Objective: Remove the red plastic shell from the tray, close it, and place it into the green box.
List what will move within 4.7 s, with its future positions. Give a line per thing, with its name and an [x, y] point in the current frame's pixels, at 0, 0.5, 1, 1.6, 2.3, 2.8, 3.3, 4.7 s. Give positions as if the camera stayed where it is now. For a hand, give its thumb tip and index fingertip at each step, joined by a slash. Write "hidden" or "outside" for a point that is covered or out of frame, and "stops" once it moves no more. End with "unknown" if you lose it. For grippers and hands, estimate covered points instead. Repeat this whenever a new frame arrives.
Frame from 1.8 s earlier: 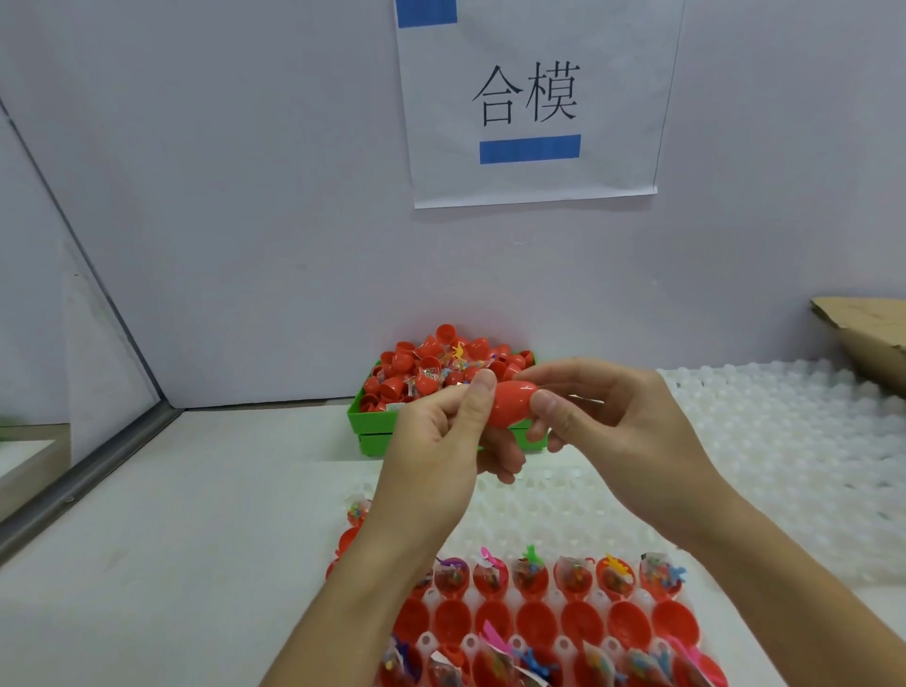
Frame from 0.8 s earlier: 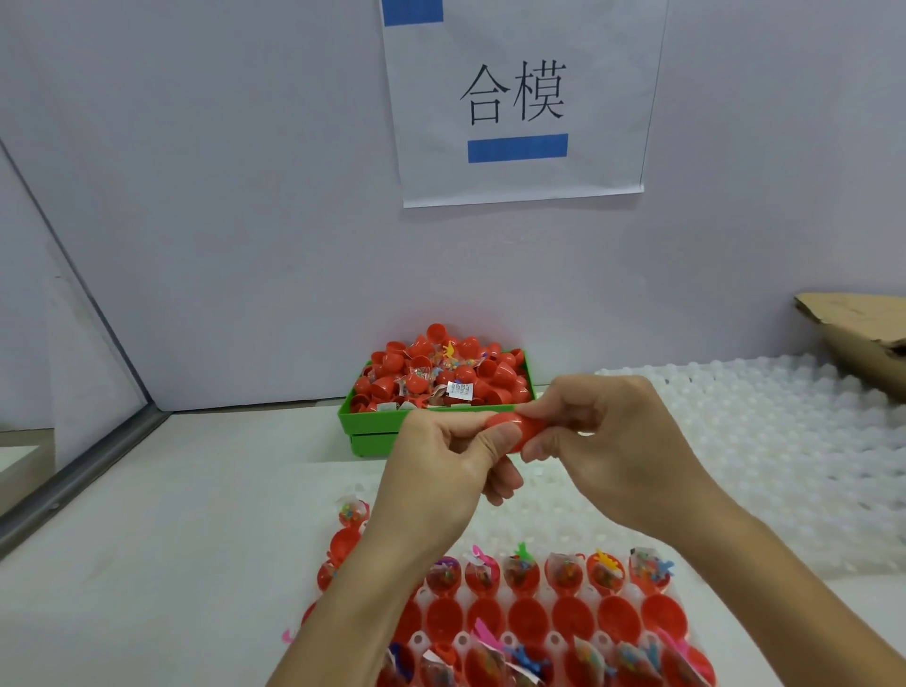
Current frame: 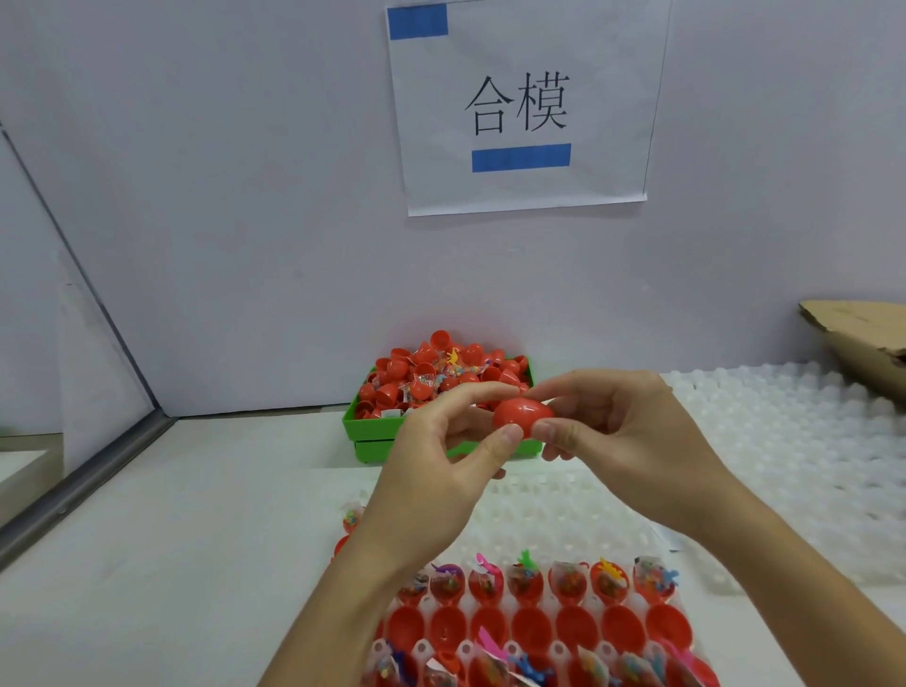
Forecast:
red plastic egg shell: [522, 416] [575, 391] hidden hidden hidden hidden hidden hidden
red plastic egg shell with yellow toy: [350, 530] [350, 530] [350, 530] [350, 530] [328, 539] [457, 472] [518, 451] [523, 414]
left hand: [522, 423]/[526, 391] [475, 405]/[494, 392] [439, 407]/[462, 403] [379, 432]/[387, 454] [324, 424]/[330, 438] [448, 480]/[454, 431] [522, 467]/[501, 437] [526, 424]/[513, 404]
right hand: [530, 425]/[518, 400] [593, 394]/[582, 391] [873, 298]/[815, 312] [488, 485]/[471, 502] [373, 516]/[368, 525] [482, 468]/[454, 471] [536, 426]/[516, 411] [516, 417]/[511, 416]

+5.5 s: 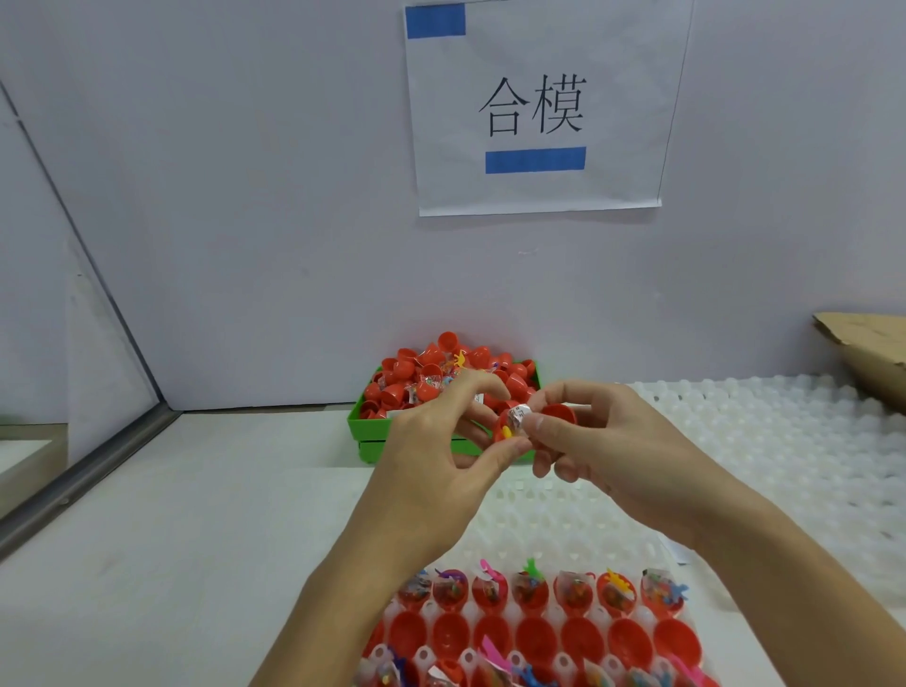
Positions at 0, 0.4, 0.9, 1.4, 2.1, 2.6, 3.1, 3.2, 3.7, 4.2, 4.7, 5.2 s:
red plastic egg shell with yellow toy: [532, 422] [534, 421] [522, 413] [527, 406] [524, 407] [519, 404] [517, 395] [517, 395] [516, 393] [518, 390] [511, 389] [509, 393]
left hand: [533, 436]/[521, 407] [523, 432]/[520, 427] [513, 423]/[520, 391] [526, 420]/[512, 379] [527, 433]/[522, 407] [514, 409]/[515, 384] [522, 403]/[524, 373] [521, 404]/[527, 380] [525, 406]/[511, 335] [514, 400]/[523, 372] [513, 415]/[512, 364] [519, 412]/[522, 373]
right hand: [515, 418]/[517, 426] [517, 419]/[517, 424] [528, 433]/[504, 399] [539, 426]/[514, 395] [528, 424]/[523, 393] [526, 437]/[518, 394] [523, 430]/[515, 379] [523, 428]/[514, 377] [524, 428]/[515, 377] [532, 412]/[514, 364] [525, 414]/[511, 372] [522, 409]/[505, 378]

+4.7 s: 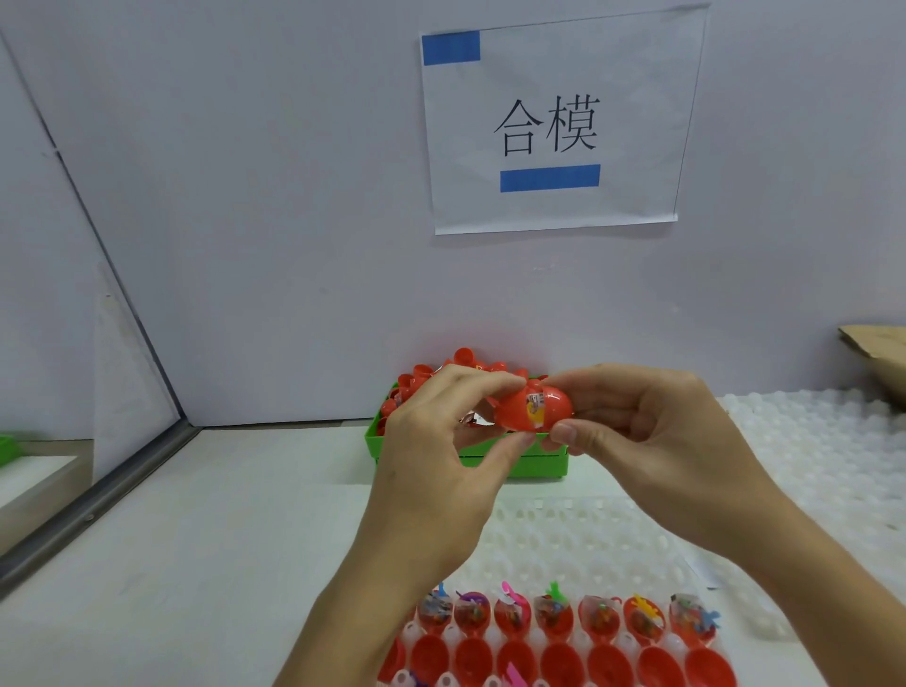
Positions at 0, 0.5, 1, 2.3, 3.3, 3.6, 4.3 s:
red plastic egg shell with yellow toy: [534, 409] [532, 414] [527, 416] [527, 439] [532, 428] [531, 428] [523, 429]
left hand: [535, 435]/[534, 384] [543, 432]/[545, 393] [537, 428]/[541, 398] stops
right hand: [548, 434]/[533, 392] [545, 429]/[528, 399] [536, 440]/[518, 397] [554, 446]/[521, 430] [563, 433]/[525, 396] [567, 431]/[531, 424] [537, 430]/[506, 420]

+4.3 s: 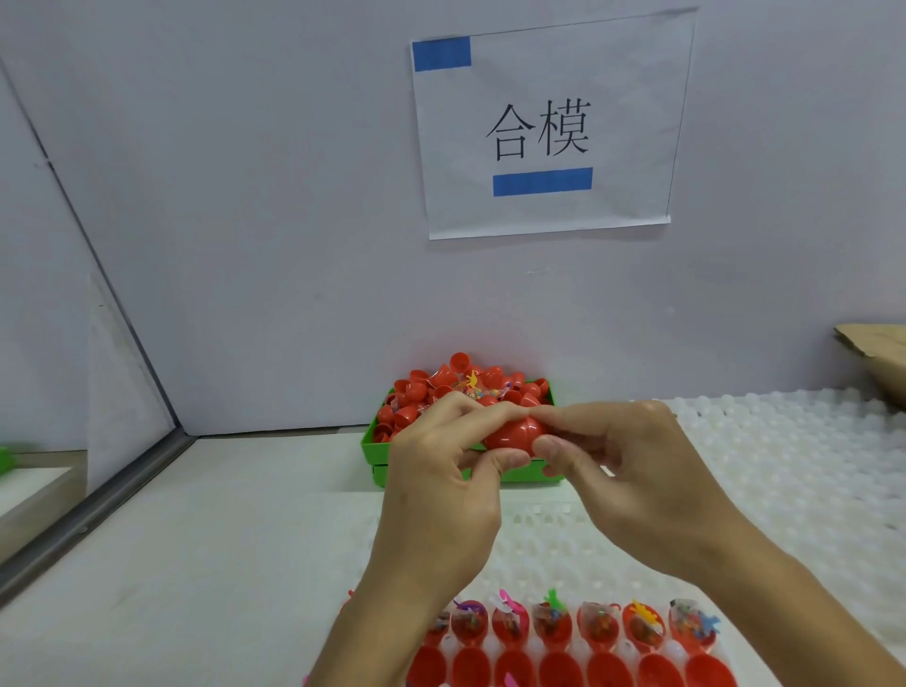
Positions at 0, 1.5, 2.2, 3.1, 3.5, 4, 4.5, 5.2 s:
red plastic egg shell with yellow toy: [517, 435] [508, 439] [517, 431] [520, 444] [523, 440] [527, 448] [530, 450] [533, 441]
left hand: [516, 445]/[539, 406] [498, 449]/[532, 406] [515, 442]/[533, 381] [503, 447]/[543, 405] [510, 444]/[541, 405] [518, 447]/[551, 414] [510, 446]/[540, 413] [537, 453]/[551, 413]
right hand: [531, 436]/[499, 426] [524, 440]/[504, 417] [530, 426]/[518, 402] [530, 440]/[512, 420] [532, 431]/[519, 416] [536, 440]/[519, 427] [535, 445]/[517, 436] [545, 437]/[530, 423]

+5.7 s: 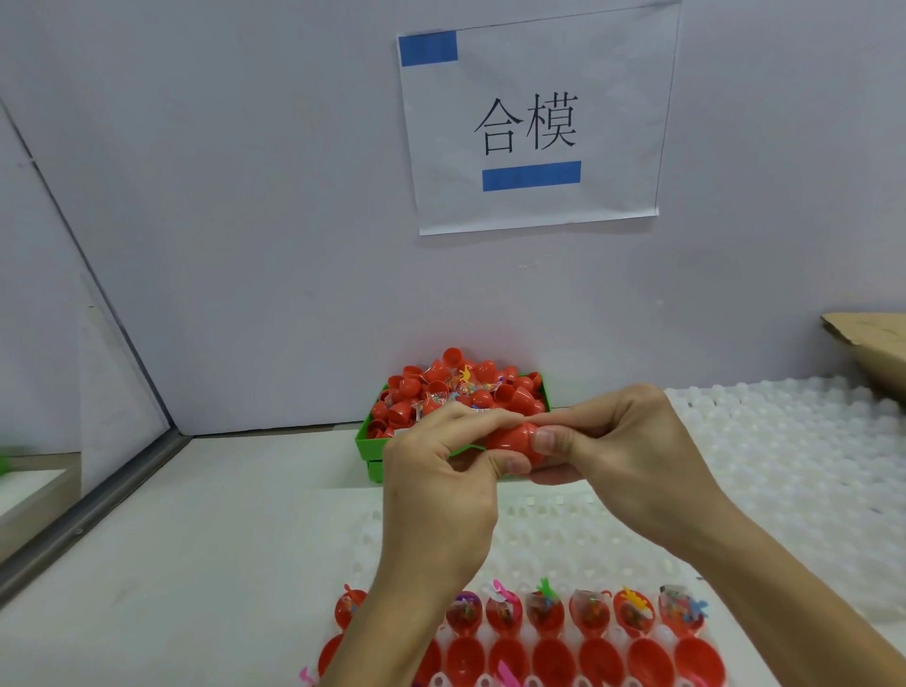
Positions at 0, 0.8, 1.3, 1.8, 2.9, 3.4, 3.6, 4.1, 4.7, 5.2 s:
red plastic egg shell with yellow toy: [515, 443] [520, 421] [514, 430] [493, 450] [459, 347] hidden hidden hidden hidden hidden
left hand: [511, 449]/[538, 409] [551, 436]/[512, 372] [514, 426]/[525, 391] [503, 452]/[502, 447] [440, 345]/[452, 340] [406, 401]/[403, 378] [399, 392]/[400, 369] [340, 539]/[376, 538] [349, 556]/[381, 557] [345, 559]/[378, 563]
right hand: [526, 435]/[508, 424] [513, 435]/[491, 405] [508, 447]/[488, 410] [480, 497]/[467, 435] [490, 341]/[457, 321] [546, 378]/[513, 353] [584, 406]/[551, 374] [710, 581]/[665, 557] [698, 621]/[667, 592] [694, 640]/[680, 647]

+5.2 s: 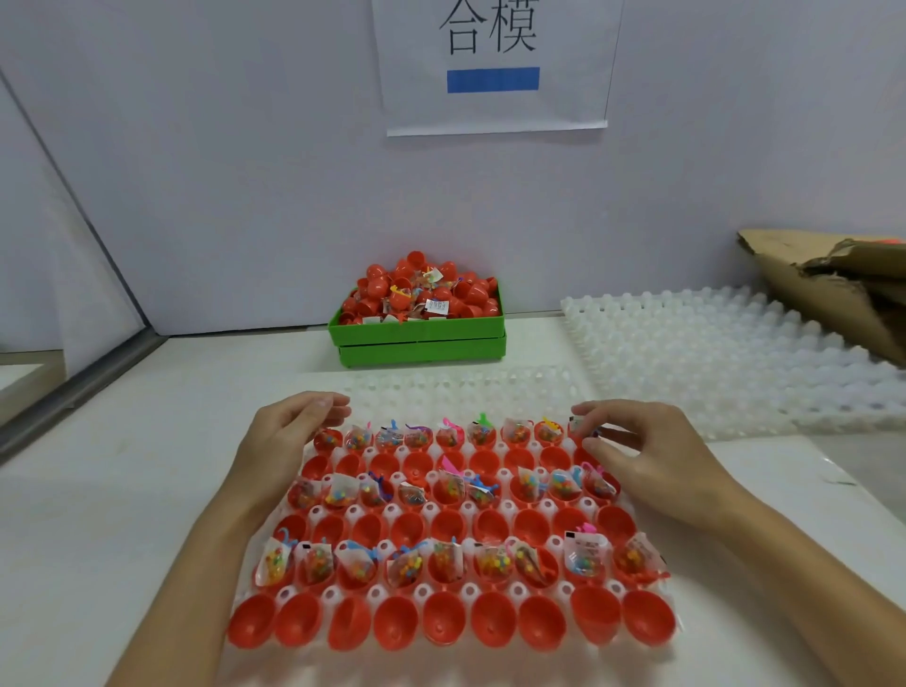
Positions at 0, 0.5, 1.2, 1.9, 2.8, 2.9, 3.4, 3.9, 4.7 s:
red plastic egg shell with blue toy: [586, 442] [587, 442] [563, 406] [511, 418] [523, 406] [522, 406] [524, 405] [534, 408] [525, 414]
left hand: [321, 398]/[349, 403] [325, 395]/[350, 400] [475, 383]/[481, 354] [514, 432]/[504, 390] [493, 401]/[512, 398] [490, 401]/[512, 392] [492, 402]/[520, 389] [516, 412]/[528, 398] [515, 418]/[521, 408]
right hand: [588, 445]/[575, 445] [589, 446]/[574, 443] [562, 401]/[548, 397] [534, 434]/[520, 382] [552, 395]/[529, 377] [551, 395]/[528, 376] [552, 393]/[529, 374] [546, 402]/[531, 372] [534, 412]/[524, 384]

